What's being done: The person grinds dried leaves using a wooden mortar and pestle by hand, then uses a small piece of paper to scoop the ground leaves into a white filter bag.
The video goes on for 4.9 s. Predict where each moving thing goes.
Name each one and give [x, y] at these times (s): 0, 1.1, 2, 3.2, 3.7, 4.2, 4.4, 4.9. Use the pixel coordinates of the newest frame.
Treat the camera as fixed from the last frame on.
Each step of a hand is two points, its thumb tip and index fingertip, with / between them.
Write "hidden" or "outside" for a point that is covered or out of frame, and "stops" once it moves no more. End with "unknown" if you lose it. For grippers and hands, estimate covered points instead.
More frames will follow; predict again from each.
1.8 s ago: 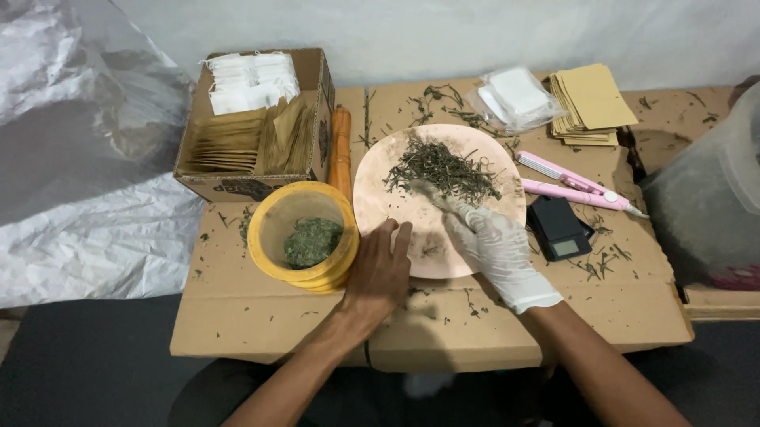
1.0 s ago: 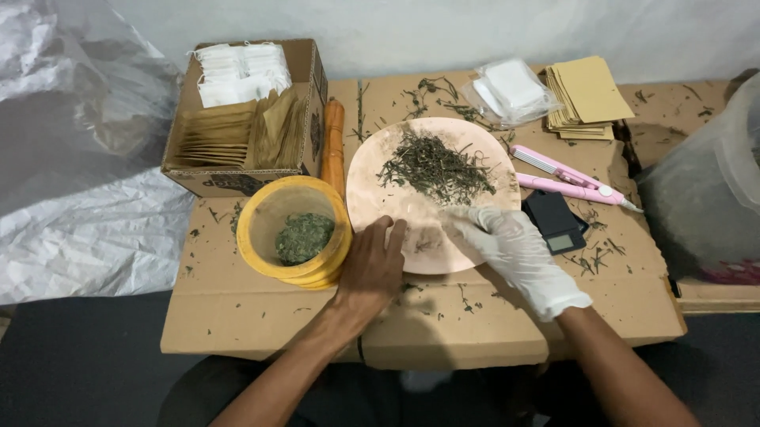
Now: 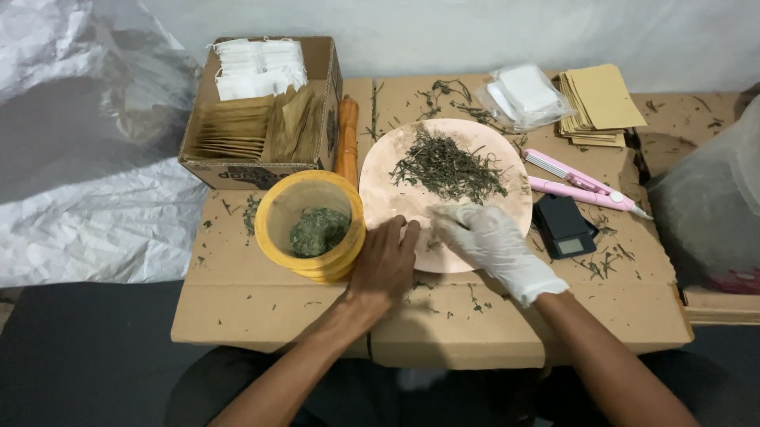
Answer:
clear plastic spoon: [437, 213] [477, 197] [470, 203] [477, 193] [453, 195] [425, 182] [428, 183] [467, 203]
right hand: [434, 231]/[430, 213] [493, 228]/[496, 208] [486, 228]/[488, 210] [488, 218]/[493, 200] [467, 221]/[472, 199] [428, 200]/[425, 185] [440, 201]/[436, 184] [465, 220]/[465, 204]

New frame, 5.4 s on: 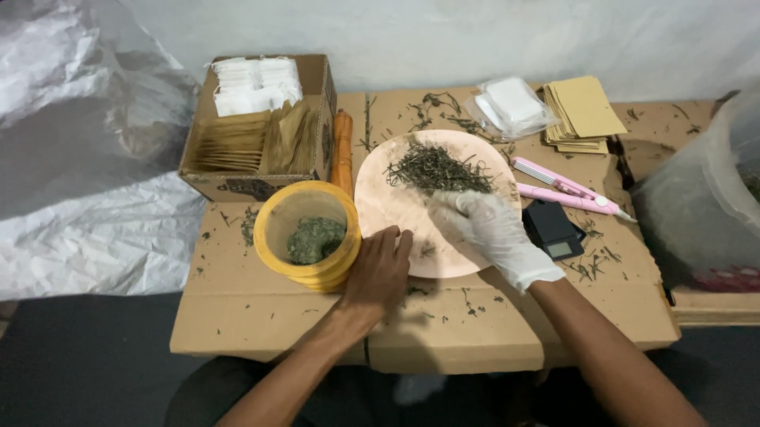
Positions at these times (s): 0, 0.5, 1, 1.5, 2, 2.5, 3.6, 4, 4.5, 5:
yellow wooden mortar: [308, 235] [308, 235] [308, 235] [308, 235] [308, 235] [316, 230] [379, 218] [400, 210] [406, 204] [399, 203]
clear plastic spoon: [437, 199] [456, 197] [473, 216] [473, 208] [476, 224] [472, 219] [491, 195] [448, 210] [449, 209] [444, 200]
ground green leaves: [315, 240] [315, 240] [315, 240] [315, 240] [315, 240] [321, 235] [383, 223] [397, 222] [413, 221] [426, 220]
left hand: [401, 251]/[409, 232] [402, 250]/[409, 231] [403, 251]/[409, 231] [418, 260]/[417, 236] [390, 270]/[397, 236] [367, 271]/[258, 217] [422, 250]/[362, 195] [424, 246]/[416, 183] [432, 247]/[432, 198] [418, 234]/[418, 196]
right hand: [438, 214]/[430, 196] [472, 222]/[471, 200] [472, 235]/[471, 217] [492, 237]/[497, 221] [482, 251]/[488, 225] [415, 289]/[413, 258] [508, 214]/[510, 200] [473, 225]/[470, 207] [482, 223]/[451, 198] [480, 225]/[456, 195]

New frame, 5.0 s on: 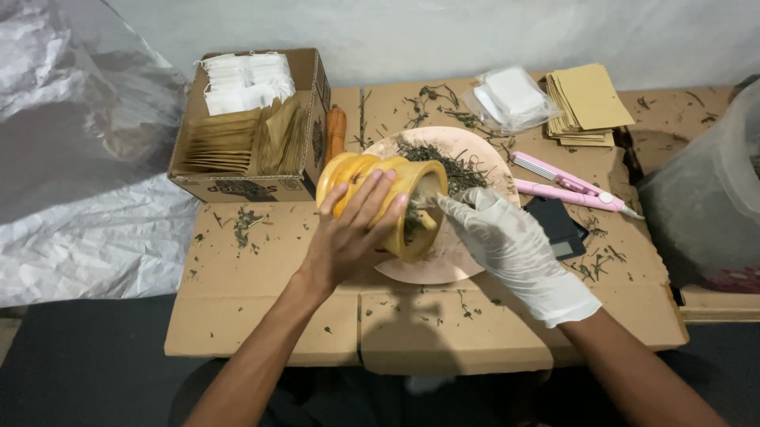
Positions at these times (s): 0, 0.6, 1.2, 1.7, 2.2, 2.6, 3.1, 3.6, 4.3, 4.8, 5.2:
clear plastic spoon: [427, 202] [439, 211] [428, 214] [435, 216] [438, 210] [432, 211] [432, 210] [441, 218] [442, 201] [441, 221] [441, 220]
ground green leaves: [413, 221] [425, 232] [419, 228] [423, 226] [427, 233] [422, 235] [429, 238] [436, 232] [446, 233] [442, 240] [437, 249]
left hand: [406, 235]/[404, 196] [416, 245]/[419, 208] [409, 240]/[412, 199] [411, 251]/[414, 204] [411, 248]/[415, 207] [402, 251]/[412, 211] [402, 239]/[418, 203] [405, 239]/[423, 202] [397, 225]/[419, 198] [405, 234]/[419, 204] [399, 230]/[426, 211]
right hand: [468, 226]/[441, 196] [459, 218]/[422, 193] [462, 232]/[422, 213] [470, 229]/[433, 206] [469, 223]/[443, 207] [463, 230]/[433, 210] [451, 232]/[424, 213] [457, 229]/[422, 212] [482, 220]/[446, 193] [428, 235]/[443, 235] [429, 249]/[435, 221]

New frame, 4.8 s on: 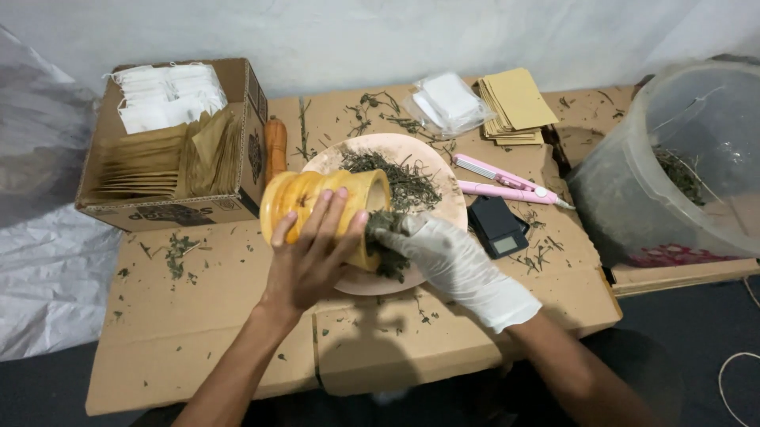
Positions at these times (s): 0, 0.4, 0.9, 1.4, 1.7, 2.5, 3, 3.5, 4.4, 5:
yellow wooden mortar: [325, 216] [324, 215] [327, 213] [330, 212] [320, 213] [323, 213] [329, 216] [325, 216] [316, 207] [303, 202]
clear plastic spoon: [386, 228] [388, 226] [381, 225] [389, 218] [383, 212] [374, 214] [371, 224] [373, 211] [378, 220] [382, 216]
left hand: [351, 244]/[364, 212] [345, 241]/[372, 219] [348, 232]/[355, 211] [352, 239]/[371, 217] [341, 232]/[361, 213] [344, 232]/[356, 214] [348, 251]/[359, 222] [338, 251]/[342, 225] [335, 233]/[352, 215] [335, 230]/[338, 197]
right hand: [374, 244]/[390, 241] [378, 256]/[383, 227] [393, 259]/[402, 231] [409, 235]/[368, 216] [421, 228]/[385, 203] [391, 216]/[367, 199] [380, 241]/[354, 224] [417, 227]/[377, 194] [414, 233]/[382, 213] [421, 232]/[387, 217]

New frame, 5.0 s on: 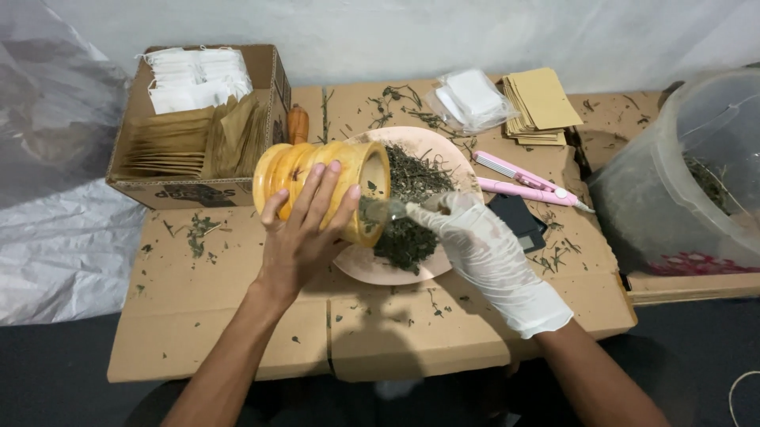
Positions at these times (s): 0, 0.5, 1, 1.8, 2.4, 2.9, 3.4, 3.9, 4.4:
yellow wooden mortar: [323, 191] [291, 220] [233, 248] [226, 250] stops
clear plastic spoon: [401, 209] [408, 224] [430, 219] [445, 205] [425, 266] [424, 259] [416, 231] [422, 230] [395, 216]
ground green leaves: [406, 240] [398, 235] [396, 233] [397, 239] [396, 242] [395, 236] [393, 241] [393, 240] [387, 243]
left hand: [351, 221]/[358, 188] [323, 240]/[233, 207] [291, 274]/[174, 238] [387, 294]/[370, 235] [369, 231]/[362, 202] [366, 224]/[363, 199] [355, 217]/[362, 196] stops
right hand: [439, 227]/[407, 210] [433, 237]/[427, 229] [443, 230]/[443, 212] [454, 221]/[450, 204] [473, 266]/[455, 252] [453, 266]/[446, 255] [443, 248]/[436, 238] [447, 249]/[444, 229] [429, 219]/[408, 206]

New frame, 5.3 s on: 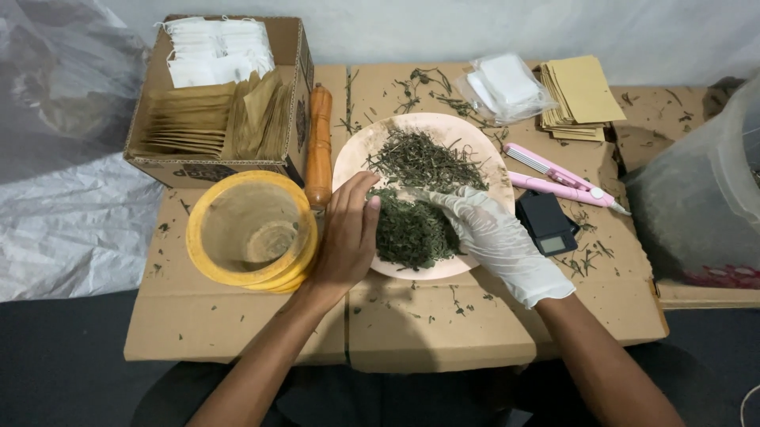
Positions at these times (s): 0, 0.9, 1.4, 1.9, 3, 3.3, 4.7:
clear plastic spoon: [420, 196] [413, 199] [446, 200] [456, 203] [481, 209] [495, 205] [468, 220]
left hand: [375, 198]/[384, 176] [377, 199]/[384, 175] [375, 201]/[381, 177] [377, 200]/[385, 177] [379, 202]/[385, 180] [380, 202]/[386, 180] [408, 259]/[422, 210]
right hand: [450, 210]/[432, 197] [426, 212]/[423, 214] [477, 230]/[471, 214] [480, 228]/[471, 209] [504, 224]/[495, 210] [515, 219]/[508, 207] [491, 234]/[484, 221]

